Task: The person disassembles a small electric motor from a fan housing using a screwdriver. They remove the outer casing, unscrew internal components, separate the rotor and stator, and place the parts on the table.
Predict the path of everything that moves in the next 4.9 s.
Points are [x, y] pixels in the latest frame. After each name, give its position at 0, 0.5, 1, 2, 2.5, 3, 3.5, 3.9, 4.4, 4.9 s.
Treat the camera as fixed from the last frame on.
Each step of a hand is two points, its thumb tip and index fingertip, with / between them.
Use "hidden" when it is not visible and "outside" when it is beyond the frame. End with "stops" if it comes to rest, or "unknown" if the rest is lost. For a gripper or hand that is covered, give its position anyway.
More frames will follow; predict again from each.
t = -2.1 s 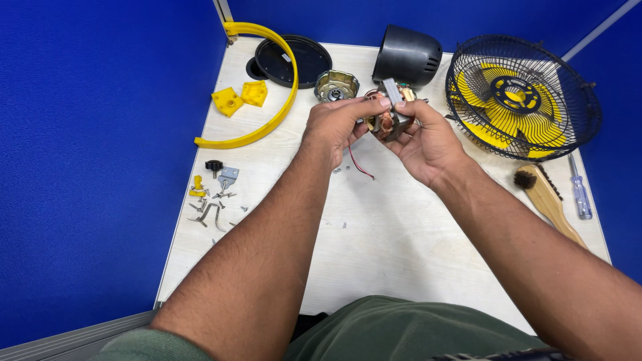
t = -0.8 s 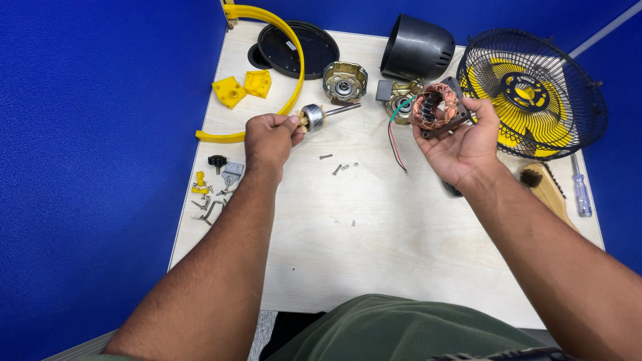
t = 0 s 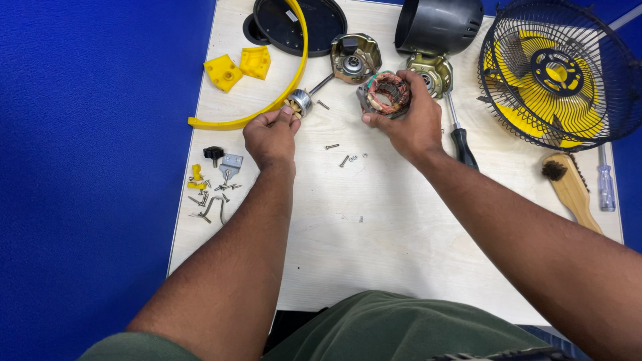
copper-wound stator with wires: [386, 95] [372, 107] stops
small metal nuts: [357, 157] [357, 157] [357, 157] [357, 157] [347, 164] [350, 219] [321, 235] [307, 229] [264, 191] [259, 185]
left hand: [287, 107]/[288, 111] [291, 117]/[279, 119] [346, 173]/[347, 109] [250, 202]/[245, 173] [232, 207]/[232, 179] [228, 257]/[212, 220] [308, 273]/[289, 240] [302, 243]/[297, 224] [271, 222]/[245, 188] [257, 221]/[242, 196]
right hand: [364, 120]/[399, 77] [385, 154]/[387, 136] [397, 175]/[402, 143] [353, 172]/[360, 148] [344, 167]/[345, 162] [351, 240]/[348, 217] [331, 246]/[326, 223] [309, 236]/[302, 221] [263, 196]/[260, 190] [338, 178]/[339, 158]

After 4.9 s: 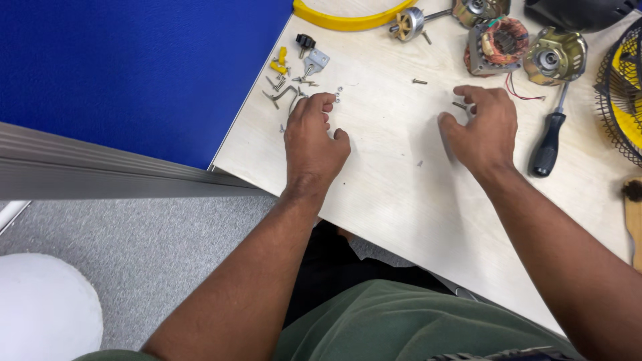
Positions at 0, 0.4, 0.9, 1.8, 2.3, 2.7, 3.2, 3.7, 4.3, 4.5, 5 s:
copper-wound stator with wires: [498, 45] [498, 45] [498, 45] [498, 45] [498, 45] [498, 45] [498, 45] [498, 45] [498, 45] [498, 45] [536, 32]
long metal bolt: [459, 104] [422, 88] [430, 66] hidden hidden [397, 64] stops
long metal bolt: [419, 81] [410, 89] [422, 64] hidden hidden [411, 63] stops
long metal bolt: [426, 37] [426, 37] [421, 57] hidden hidden [405, 55] stops
left hand: [338, 135]/[331, 101] [396, 131]/[396, 87] [410, 114]/[420, 54] [407, 97]/[416, 82] [410, 108]/[421, 65] [490, 165]/[507, 124] [513, 170]/[534, 127] [538, 137]/[545, 95] [616, 79]/[622, 44] [567, 72]/[608, 26] [541, 61]/[553, 42]
right hand: [444, 118]/[456, 94] [421, 96]/[424, 79] [461, 83]/[446, 57] [453, 145]/[453, 141] [467, 155]/[467, 145] [495, 169]/[492, 157] [500, 178]/[503, 170] [531, 151]/[536, 138] [616, 119]/outside [626, 121]/outside [593, 141]/[597, 116]

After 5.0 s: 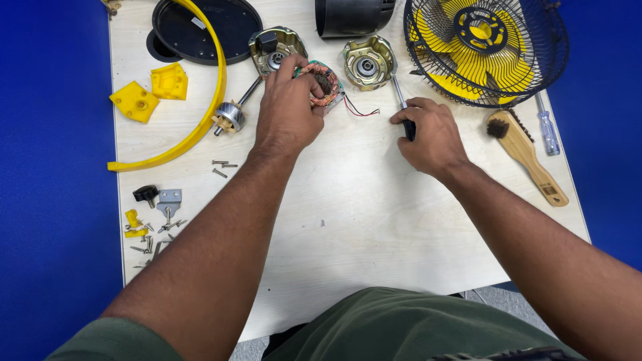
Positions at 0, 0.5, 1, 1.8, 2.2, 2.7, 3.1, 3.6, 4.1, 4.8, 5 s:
copper-wound stator with wires: [317, 86] [324, 95] [327, 102] [347, 111] [356, 125] [354, 184] [388, 206] stops
brass-colored motor end cover: [278, 53] [278, 53] [278, 53] [278, 53] [278, 53] [278, 53] [278, 53] [278, 53] [291, 61] [337, 68] [326, 65]
brass-colored motor end cover: [369, 63] [355, 53] [380, 70] stops
wooden brush: [526, 154] [526, 154] [526, 154] [526, 154] [526, 154] [530, 162] [527, 161] [522, 158] [442, 118] [376, 52] [353, 75]
left hand: [323, 116]/[319, 101] [323, 121]/[321, 99] [269, 107]/[259, 78] [343, 131]/[325, 81] [345, 139]/[314, 85] [319, 167]/[295, 120] [326, 133]/[296, 100] [345, 113]/[339, 96] [278, 58]/[275, 44] [315, 48]/[345, 32] [279, 22]/[320, 22]
right hand: [406, 143]/[396, 123] [370, 119]/[353, 78] [424, 147]/[416, 119] [533, 158]/[545, 144] [497, 173]/[500, 157] [535, 176]/[550, 155] [533, 178]/[551, 158] [535, 174]/[536, 158] [449, 153]/[447, 136] [405, 95]/[400, 65] [383, 109]/[376, 84]

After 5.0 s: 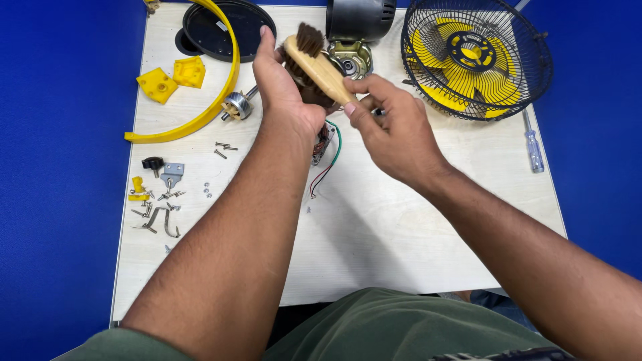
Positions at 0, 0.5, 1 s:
brass-colored motor end cover: [311, 76] [309, 70] [296, 64]
wooden brush: [329, 79] [344, 74] [357, 71]
left hand: [263, 28]/[303, 34] [271, 16]/[304, 24] [256, 19]/[284, 24]
right hand: [350, 105]/[344, 84] [365, 95]/[360, 66] [374, 93]/[360, 78]

